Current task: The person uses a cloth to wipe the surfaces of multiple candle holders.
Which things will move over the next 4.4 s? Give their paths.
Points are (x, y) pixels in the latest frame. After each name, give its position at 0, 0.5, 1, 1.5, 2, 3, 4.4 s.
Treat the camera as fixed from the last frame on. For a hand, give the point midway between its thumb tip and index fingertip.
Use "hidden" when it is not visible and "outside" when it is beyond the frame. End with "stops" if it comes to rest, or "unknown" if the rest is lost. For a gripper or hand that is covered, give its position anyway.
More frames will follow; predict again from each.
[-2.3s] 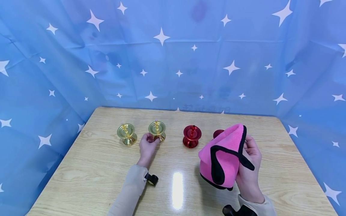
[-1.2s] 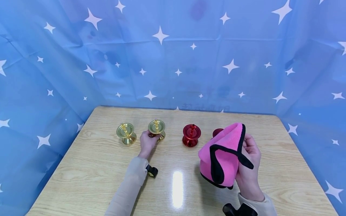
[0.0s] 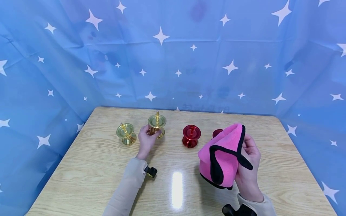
gold candle holder: (157, 125) (160, 123) (160, 122) (159, 122) (163, 123) (168, 126) (185, 137)
pink cloth with black trim: (222, 156) (222, 156) (221, 156) (221, 156) (220, 155) (220, 156) (207, 148)
left hand: (162, 129) (163, 128) (164, 127) (165, 127) (168, 128) (173, 131) (187, 142)
right hand: (242, 136) (241, 136) (241, 136) (241, 136) (240, 136) (240, 136) (221, 129)

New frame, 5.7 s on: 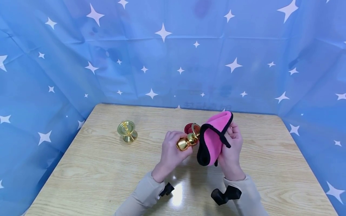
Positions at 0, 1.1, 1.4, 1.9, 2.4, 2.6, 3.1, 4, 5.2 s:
pink cloth with black trim: (214, 139) (206, 152) (203, 151) (201, 151) (219, 143) (220, 141) (205, 148) (207, 147) (210, 149)
right hand: (228, 122) (217, 129) (210, 132) (213, 131) (234, 122) (234, 123) (217, 131) (215, 139) (216, 140)

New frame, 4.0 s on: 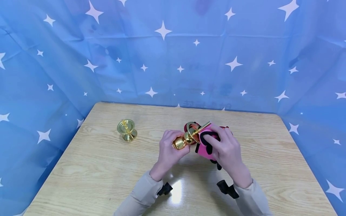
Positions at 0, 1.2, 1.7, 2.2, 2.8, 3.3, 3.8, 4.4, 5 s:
gold candle holder: (190, 136) (190, 137) (198, 147) (193, 140) (191, 138) (195, 135) (197, 134) (196, 134) (192, 130)
pink cloth with black trim: (207, 146) (210, 148) (210, 139) (214, 155) (204, 161) (207, 151) (202, 150) (200, 152) (202, 153)
left hand: (191, 141) (192, 141) (198, 152) (194, 144) (192, 140) (197, 140) (198, 140) (198, 139) (195, 136)
right hand: (215, 138) (216, 139) (216, 134) (218, 144) (211, 143) (218, 135) (213, 132) (210, 134) (212, 143)

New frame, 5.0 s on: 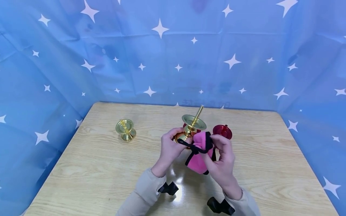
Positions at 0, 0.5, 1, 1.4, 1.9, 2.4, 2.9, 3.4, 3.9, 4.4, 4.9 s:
gold candle holder: (190, 129) (193, 135) (189, 128) (190, 130) (189, 128) (187, 125) (183, 123) (188, 130) (190, 130) (196, 138) (186, 130)
pink cloth with black trim: (200, 152) (207, 153) (202, 156) (203, 157) (201, 156) (200, 156) (194, 159) (200, 158) (198, 157) (204, 153) (202, 155)
left hand: (193, 135) (196, 141) (193, 136) (193, 138) (191, 135) (191, 131) (189, 130) (190, 135) (193, 137) (197, 143) (189, 137)
right hand: (210, 143) (212, 135) (205, 143) (205, 138) (203, 140) (206, 138) (204, 143) (202, 137) (204, 137) (208, 136) (202, 141)

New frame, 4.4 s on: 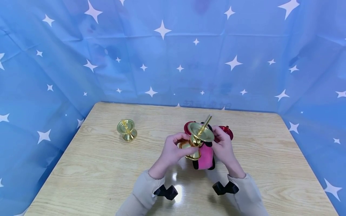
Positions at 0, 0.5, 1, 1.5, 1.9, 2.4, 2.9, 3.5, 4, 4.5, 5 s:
gold candle holder: (197, 139) (188, 130) (182, 130) (169, 127) (165, 127) (160, 127) (163, 128) (161, 128) stops
left hand: (198, 143) (191, 138) (187, 136) (176, 131) (171, 129) (166, 127) (168, 130) (166, 131) (165, 131) (164, 132) (152, 137)
right hand: (209, 136) (203, 142) (207, 137) (218, 136) (222, 138) stops

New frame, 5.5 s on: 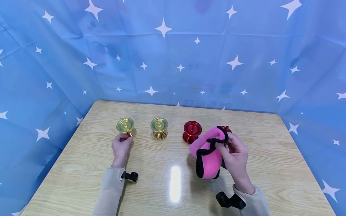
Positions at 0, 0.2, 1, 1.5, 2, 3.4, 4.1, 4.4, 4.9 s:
gold candle holder: (126, 128) (126, 128) (126, 128) (125, 128) (122, 127) (126, 119) (135, 120) (141, 121) (152, 123)
left hand: (135, 137) (131, 136) (133, 134) (132, 133) (130, 131) (132, 123) (141, 125) (145, 127) (156, 129)

